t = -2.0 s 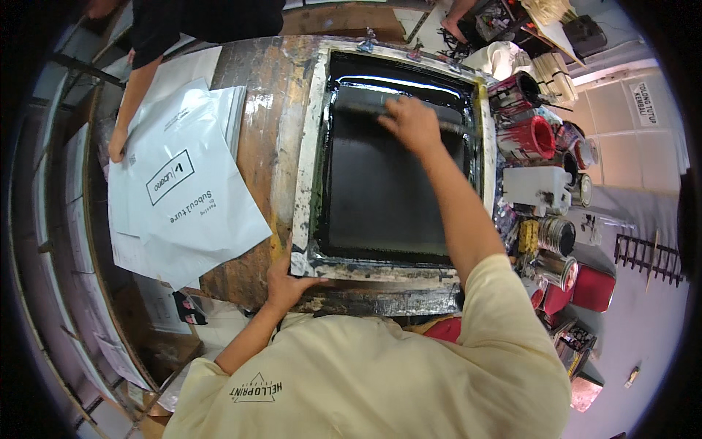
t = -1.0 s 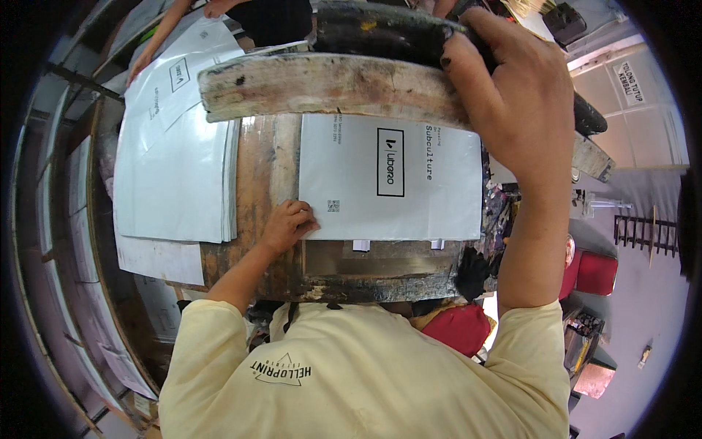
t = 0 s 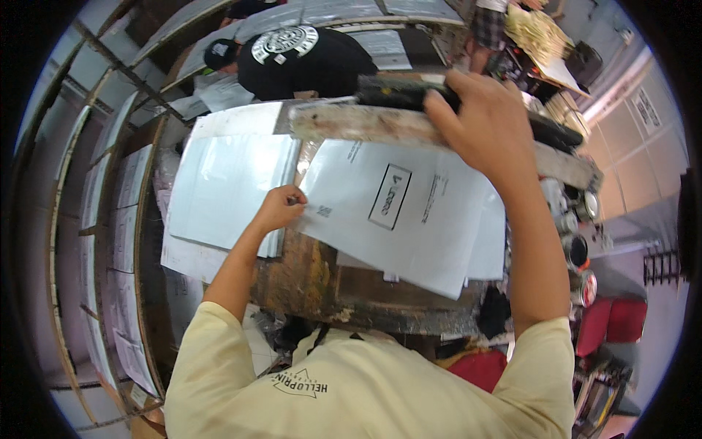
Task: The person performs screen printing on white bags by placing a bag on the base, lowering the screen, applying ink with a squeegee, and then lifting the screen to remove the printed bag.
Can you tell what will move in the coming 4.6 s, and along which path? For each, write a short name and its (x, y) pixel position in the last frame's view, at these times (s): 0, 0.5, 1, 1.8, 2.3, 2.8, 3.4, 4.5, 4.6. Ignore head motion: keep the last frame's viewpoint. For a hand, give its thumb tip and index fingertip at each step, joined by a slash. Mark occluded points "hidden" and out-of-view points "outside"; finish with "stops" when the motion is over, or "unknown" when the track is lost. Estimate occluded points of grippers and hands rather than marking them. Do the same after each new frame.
wooden screen printing frame: (439, 123) (404, 97) (431, 161) (416, 201) (415, 200) (417, 190) (400, 127) (392, 129) (394, 121)
black ink-covered squeegee: (466, 104) (444, 87) (467, 186) (419, 193) (420, 152) (433, 241) (441, 97) (439, 118) (444, 116)
white plastic bag: (395, 206) (272, 197) (257, 181) (257, 181) (257, 181) (257, 181) (257, 181) hidden hidden
white plastic bag: (487, 239) (487, 239) (487, 239) (487, 239) (487, 239) (487, 239) (418, 221) (271, 215) (272, 212)
left hand: (299, 209)/(300, 203) (199, 187)/(205, 181) (334, 230)/(317, 171) (353, 297)/(331, 255) (357, 296)/(331, 250) (345, 252)/(329, 223) (348, 258)/(344, 252) (199, 183)/(203, 181) (197, 182)/(200, 179)
right hand: (432, 98)/(450, 91) (449, 93)/(470, 86) (416, 183)/(437, 162) (401, 204)/(402, 186) (405, 161)/(411, 151) (404, 243)/(420, 227) (439, 100)/(449, 77) (446, 131)/(455, 103) (447, 132)/(455, 102)

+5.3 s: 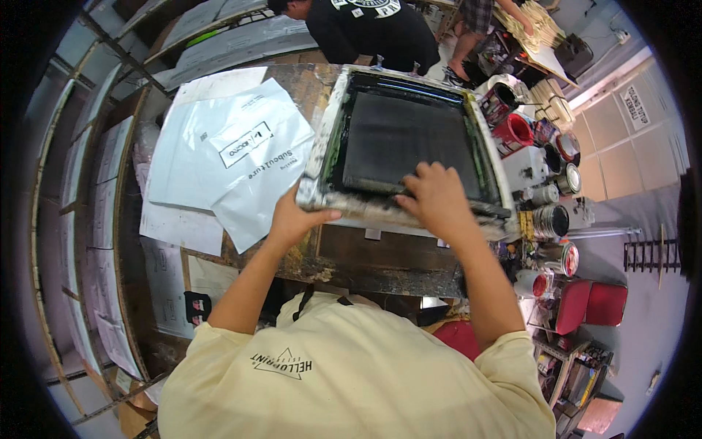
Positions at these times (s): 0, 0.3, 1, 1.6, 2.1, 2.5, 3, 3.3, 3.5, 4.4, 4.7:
wooden screen printing frame: (406, 145) (402, 162) (398, 161) (408, 142) (395, 74) (405, 64) (419, 90) (391, 73) (386, 73) (400, 165) (398, 163)
black ink-covered squeegee: (428, 198) (397, 235) (412, 109) (424, 187) (435, 52) (439, 48) (448, 76) (439, 62) (430, 56) (403, 152) (408, 107)
white plastic bag: (390, 205) (390, 205) (390, 205) (390, 205) (405, 183) (406, 172) (339, 173) (258, 167) (237, 144) stops
left hand: (338, 216)/(313, 178) (337, 248)/(315, 205) (339, 257)/(314, 211) (332, 195)/(307, 158) (330, 218)/(327, 214) (346, 188)/(341, 187) (241, 153)/(245, 148) (178, 139)/(183, 137) (201, 110)/(195, 95) (333, 260)/(312, 215) (337, 259)/(312, 213)
right hand: (400, 198)/(410, 179) (379, 250)/(383, 232) (393, 107)/(400, 101) (389, 188)/(409, 170) (430, 52)/(445, 38) (425, 41)/(447, 45) (412, 68)/(434, 62) (436, 66)/(448, 48) (432, 62)/(442, 40) (385, 159)/(386, 141) (389, 108)/(397, 103)

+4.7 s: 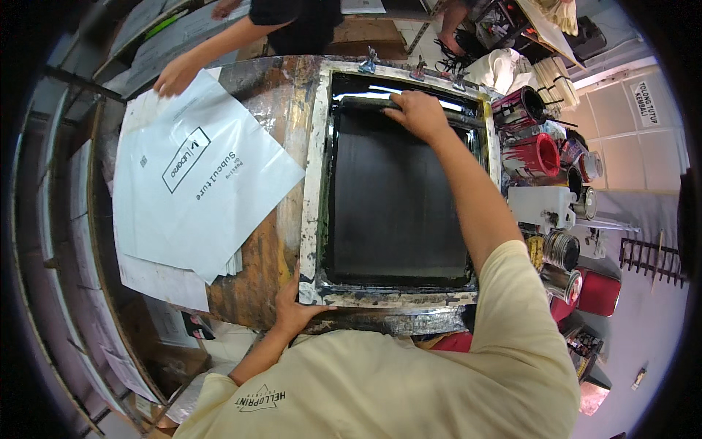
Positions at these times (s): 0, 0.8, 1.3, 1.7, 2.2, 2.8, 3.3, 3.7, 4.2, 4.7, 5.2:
wooden screen printing frame: (397, 187) (453, 245) (416, 124) (470, 230) (467, 229) (398, 184) (401, 189) (420, 207) (461, 204) (457, 193) (469, 218)
black ink-covered squeegee: (409, 110) (503, 242) (527, 103) (529, 217) (510, 236) (400, 224) (409, 123) (423, 286) (534, 179) (536, 168) (530, 208)
white plastic bag: (398, 234) (398, 234) (408, 213) (281, 206) (200, 228) stops
white plastic bag: hidden hidden hidden (449, 328) (449, 328) hidden hidden hidden (409, 221) (406, 243) (374, 228)
left hand: (334, 308)/(299, 258) (319, 257)/(312, 242) (333, 255)/(330, 247) (164, 202)/(170, 198) (243, 230)/(204, 155) (330, 298)/(301, 256) (332, 305)/(299, 259) (325, 292)/(289, 250) (318, 265)/(314, 255) (347, 245)/(340, 243) (248, 231)/(252, 219)
right hand: (384, 112)/(394, 103) (451, 237)/(492, 221) (555, 127)/(553, 74) (465, 215)/(500, 199) (452, 235)/(499, 178) (380, 238)/(379, 215) (388, 123)/(398, 115) (389, 288)/(408, 272) (496, 174)/(524, 149) (508, 176)/(534, 141) (484, 203)/(513, 175)

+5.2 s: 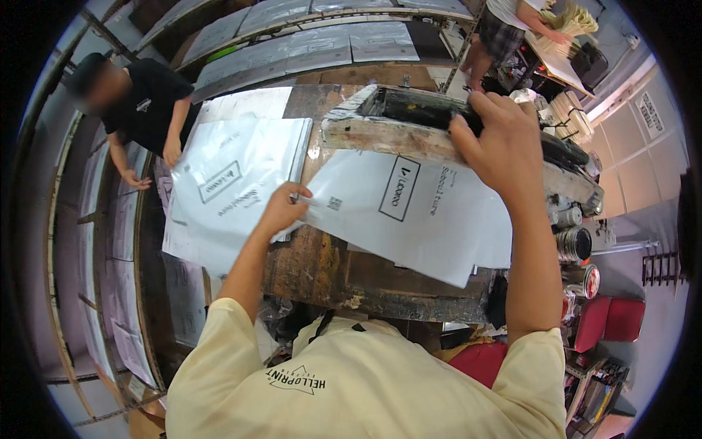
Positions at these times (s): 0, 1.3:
wooden screen printing frame: (455, 134) (430, 182)
black ink-covered squeegee: (488, 123) (435, 258)
white plastic bag: (406, 203) (269, 180)
left hand: (303, 205)/(308, 198) (365, 269)/(345, 233)
right hand: (457, 116)/(476, 111) (414, 268)/(420, 253)

